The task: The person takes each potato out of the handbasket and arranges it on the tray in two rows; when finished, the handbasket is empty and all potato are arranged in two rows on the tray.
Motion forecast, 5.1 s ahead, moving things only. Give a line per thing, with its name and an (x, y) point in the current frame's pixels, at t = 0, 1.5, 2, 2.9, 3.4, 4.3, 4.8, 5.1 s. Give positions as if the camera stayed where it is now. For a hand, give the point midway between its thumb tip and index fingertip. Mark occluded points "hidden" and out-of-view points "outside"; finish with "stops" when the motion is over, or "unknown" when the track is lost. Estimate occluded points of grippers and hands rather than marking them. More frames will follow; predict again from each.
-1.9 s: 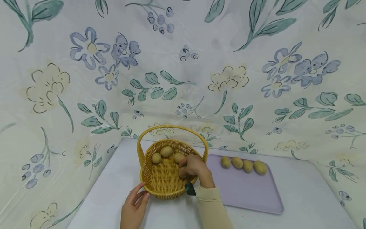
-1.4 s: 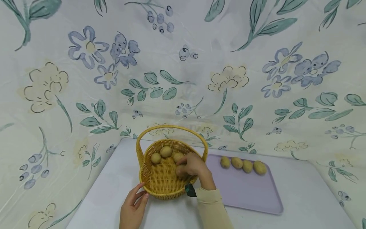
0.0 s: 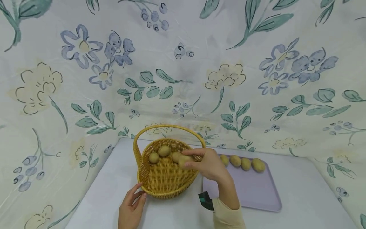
yellow-brown potato: (185, 162) (258, 166) (266, 173) (263, 177) stops
right hand: (179, 159) (254, 161) (264, 168) (260, 172) (259, 173) (260, 172) (260, 172) (262, 170)

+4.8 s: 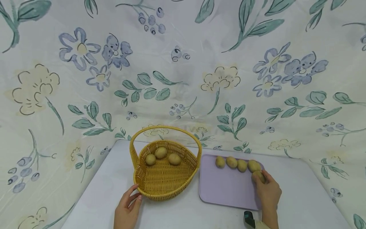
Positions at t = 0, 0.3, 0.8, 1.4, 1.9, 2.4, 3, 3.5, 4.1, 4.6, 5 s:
right hand: (256, 173) (258, 171) (255, 165) (230, 161) (197, 163) (177, 159) (167, 153) (165, 145) (164, 143) (164, 146) (164, 150)

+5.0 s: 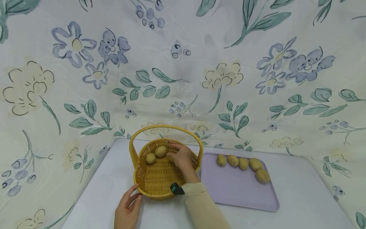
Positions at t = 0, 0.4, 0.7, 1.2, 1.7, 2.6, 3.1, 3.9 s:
yellow-brown potato: (173, 157) (173, 157) (173, 157) (173, 158) (170, 157) (168, 154) (170, 155) (182, 164)
right hand: (165, 149) (167, 153) (166, 155) (165, 155) (163, 154) (162, 149) (164, 151) (176, 162)

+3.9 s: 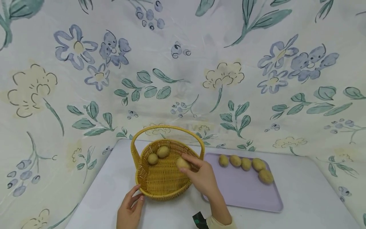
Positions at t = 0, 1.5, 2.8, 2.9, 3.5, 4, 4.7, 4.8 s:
yellow-brown potato: (183, 164) (223, 163) (251, 173) (251, 174) (249, 175) stops
right hand: (177, 162) (217, 160) (247, 170) (247, 170) (245, 172) stops

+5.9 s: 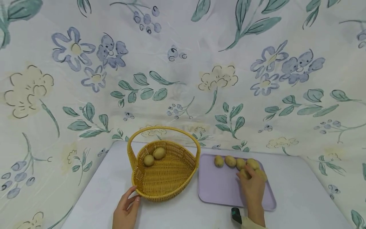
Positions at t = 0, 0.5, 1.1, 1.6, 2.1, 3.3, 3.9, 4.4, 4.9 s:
right hand: (239, 169) (237, 162) (205, 158) (181, 153) (166, 149) (156, 145) (154, 147) (153, 149) (155, 151)

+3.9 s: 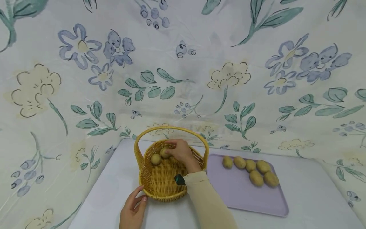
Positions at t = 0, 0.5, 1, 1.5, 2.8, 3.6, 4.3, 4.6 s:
yellow-brown potato: (165, 152) (165, 153) (166, 154) (166, 154) (165, 152) (166, 148) (175, 155) (178, 162)
right hand: (161, 147) (160, 149) (161, 150) (161, 151) (161, 149) (161, 147) (172, 153) (175, 161)

